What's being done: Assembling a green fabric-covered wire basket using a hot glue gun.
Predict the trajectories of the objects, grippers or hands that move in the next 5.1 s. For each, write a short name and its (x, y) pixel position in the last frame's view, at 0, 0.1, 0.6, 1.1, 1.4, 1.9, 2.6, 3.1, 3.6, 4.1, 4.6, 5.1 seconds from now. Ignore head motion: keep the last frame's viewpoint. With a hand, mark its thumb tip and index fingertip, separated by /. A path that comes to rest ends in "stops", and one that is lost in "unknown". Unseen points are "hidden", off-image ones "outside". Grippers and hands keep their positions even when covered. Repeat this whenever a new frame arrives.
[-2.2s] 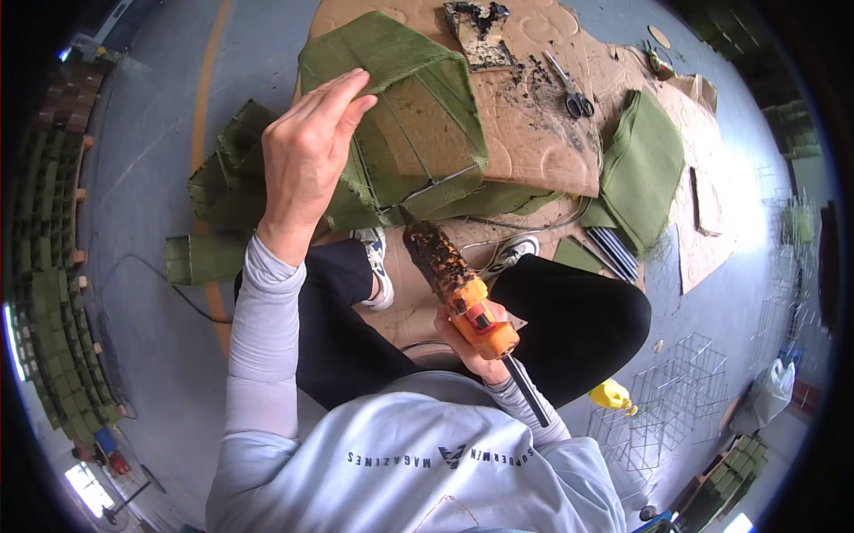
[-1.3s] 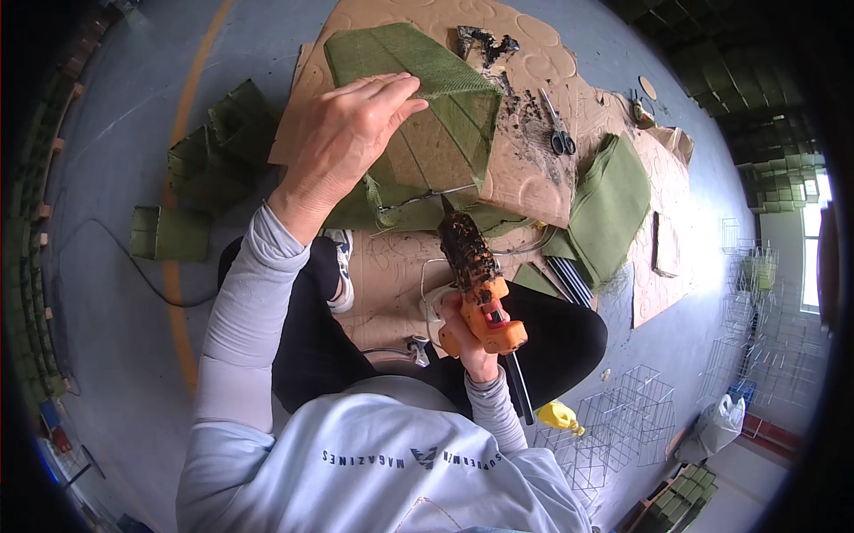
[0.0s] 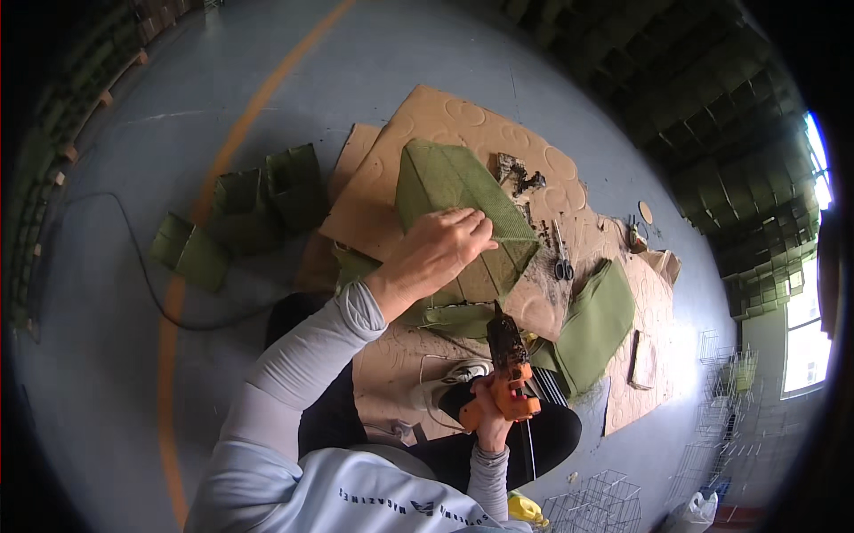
green fabric-covered wire basket: (460, 220) (460, 215) (472, 217) (471, 221) (467, 224) (467, 211) stops
orange hot glue gun: (508, 370) (508, 368) (503, 369) (493, 371) (511, 367) (515, 366) (527, 364) (536, 360) (532, 360) (523, 363) stops
left hand: (490, 243)/(479, 226) (491, 243)/(478, 226) (486, 237)/(486, 216) (488, 241)/(489, 220) (495, 245)/(486, 231) (520, 245)/(505, 239) (523, 246)/(539, 241) (533, 249)/(551, 245) stops
right hand: (478, 384)/(485, 380) (478, 383)/(485, 378) (469, 385)/(477, 376) (462, 389)/(468, 383) (480, 385)/(486, 380) (480, 405)/(486, 384) (494, 386)/(501, 379) (504, 380)/(515, 368) (498, 379)/(511, 372) (491, 381)/(505, 377) (486, 384)/(499, 378) (488, 389)/(496, 379)

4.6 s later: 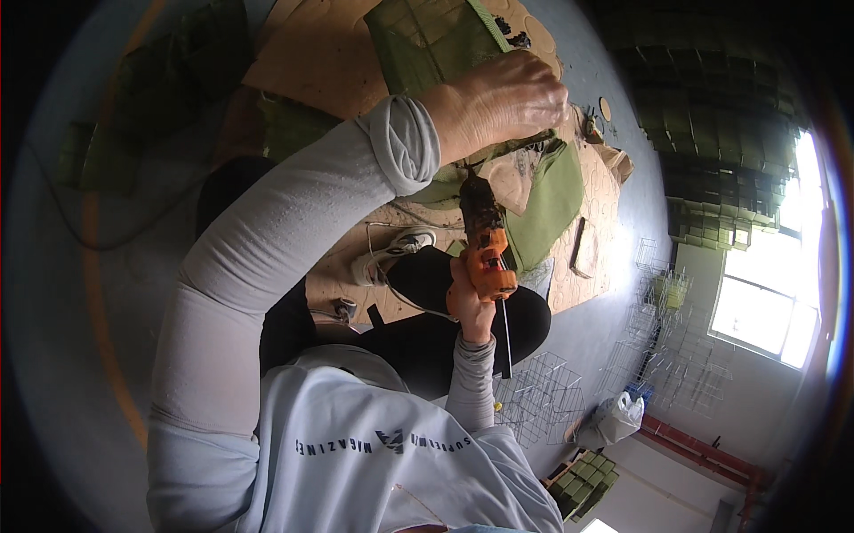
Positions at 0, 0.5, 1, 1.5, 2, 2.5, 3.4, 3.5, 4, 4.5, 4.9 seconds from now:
green fabric-covered wire basket: (446, 61) (446, 61) (442, 63) (452, 78) (454, 27) (442, 4) (419, 27) (413, 27) (459, 27) (458, 19) (457, 18)
orange hot glue gun: (486, 240) (485, 241) (485, 244) (520, 252) (532, 188) (505, 105) (539, 96) stops
left hand: (519, 107)/(544, 109) (524, 106)/(547, 108) (517, 110)/(542, 111) (510, 64)/(528, 54) outside outside outside outside (361, 20)/(371, 6) (370, 17)/(394, 6) (371, 15)/(403, 3)
right hand: (447, 263)/(460, 257) (448, 269)/(457, 258) (450, 271)/(457, 261) (485, 274)/(492, 245) (530, 185)/(514, 168) (510, 97)/(492, 84) (457, 101)/(447, 89) (465, 111)/(457, 102) (483, 148)/(492, 127) (431, 76)/(446, 28) (441, 57)/(458, 17)

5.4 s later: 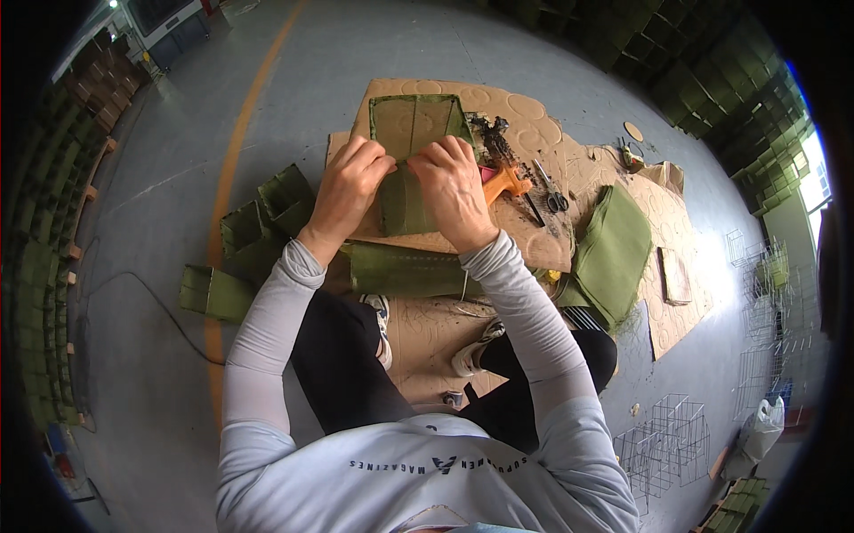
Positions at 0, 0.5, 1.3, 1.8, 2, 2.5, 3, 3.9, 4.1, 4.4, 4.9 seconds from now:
left hand: (386, 169)/(388, 163) (354, 142)/(357, 132) (383, 183)/(385, 169) (398, 171)/(401, 153) (397, 168)/(397, 154) (385, 159)/(385, 144) (390, 170)/(388, 159) (407, 174)/(404, 167) (405, 173)/(404, 171) (364, 160)/(369, 148) (400, 197)/(398, 178)
right hand: (418, 177)/(416, 164) (418, 185)/(412, 163) (423, 199)/(414, 170) (429, 181)/(427, 161) (429, 179)/(426, 164) (407, 161)/(409, 156) (410, 161)/(416, 157) (431, 176)/(427, 153) (429, 186)/(424, 162) (431, 190)/(425, 174) (435, 192)/(427, 182)

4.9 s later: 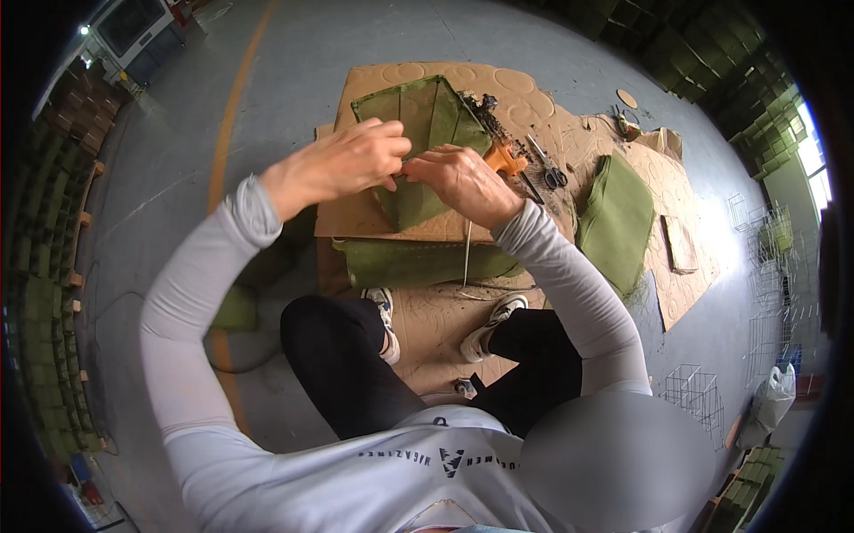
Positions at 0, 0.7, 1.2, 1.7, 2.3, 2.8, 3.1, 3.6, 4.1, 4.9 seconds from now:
green fabric-covered wire basket: (416, 147) (412, 147) (402, 149) (409, 151) (409, 161) (404, 163) (398, 163) (397, 163) stops
left hand: (388, 191)/(384, 171) (358, 181)/(381, 166) (381, 160)/(383, 149) (401, 162)/(400, 154) (395, 174)/(390, 166) (371, 178)/(377, 163) (388, 201)/(402, 185) (405, 199)/(409, 191) (414, 208)/(413, 198) (406, 213)/(408, 202)
right hand: (425, 181)/(415, 172) (419, 179)/(411, 174) (441, 159)/(424, 137) (441, 166)/(431, 146) (419, 171)/(414, 162) (480, 223)/(476, 203) (454, 215)/(441, 188) (440, 203)/(433, 185) (441, 218)/(430, 197) (430, 214)/(423, 199)

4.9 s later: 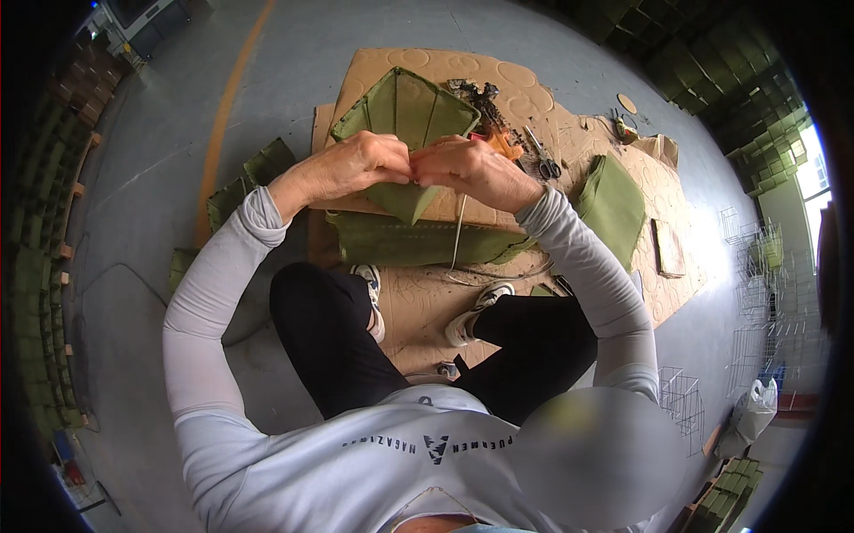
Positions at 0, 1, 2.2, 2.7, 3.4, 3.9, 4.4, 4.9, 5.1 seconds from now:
green fabric-covered wire basket: (404, 140) (411, 164) (414, 192) (425, 210) (426, 188) (435, 194) (445, 197) stops
left hand: (404, 183)/(407, 174) (407, 246)/(409, 237) (410, 262)/(408, 258) (425, 287)/(427, 280) (432, 262)/(436, 249) (403, 207)/(406, 189) (428, 225)/(434, 211) stops
right hand: (428, 185)/(422, 171) (469, 221)/(456, 207) (441, 269)/(445, 256) (467, 243)/(488, 257) (463, 236)/(468, 267) (478, 243)/(471, 269) (428, 272)/(417, 303) (439, 271)/(422, 297) (431, 276)/(410, 302)

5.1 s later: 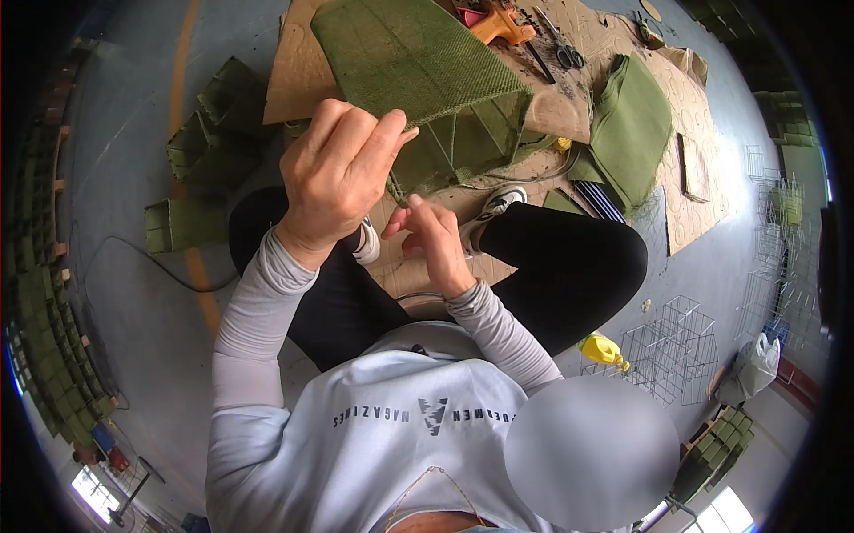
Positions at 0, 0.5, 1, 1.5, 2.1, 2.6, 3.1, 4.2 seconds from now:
green fabric-covered wire basket: (420, 91) (412, 91) (407, 101) (402, 106) (394, 115) (387, 110) (368, 106) (346, 88)
left hand: (396, 134)/(400, 113) (388, 139)/(392, 121) (385, 145)/(385, 127) (373, 146)/(372, 129) (361, 153)/(356, 139) (345, 135)/(332, 124) unknown
right hand: (419, 191)/(395, 224) (411, 196)/(383, 224) (413, 192)/(391, 228) (409, 196)/(376, 226) (382, 197)/(358, 228) (365, 203)/(349, 237) (364, 193)/(352, 231) (346, 210)/(372, 200)

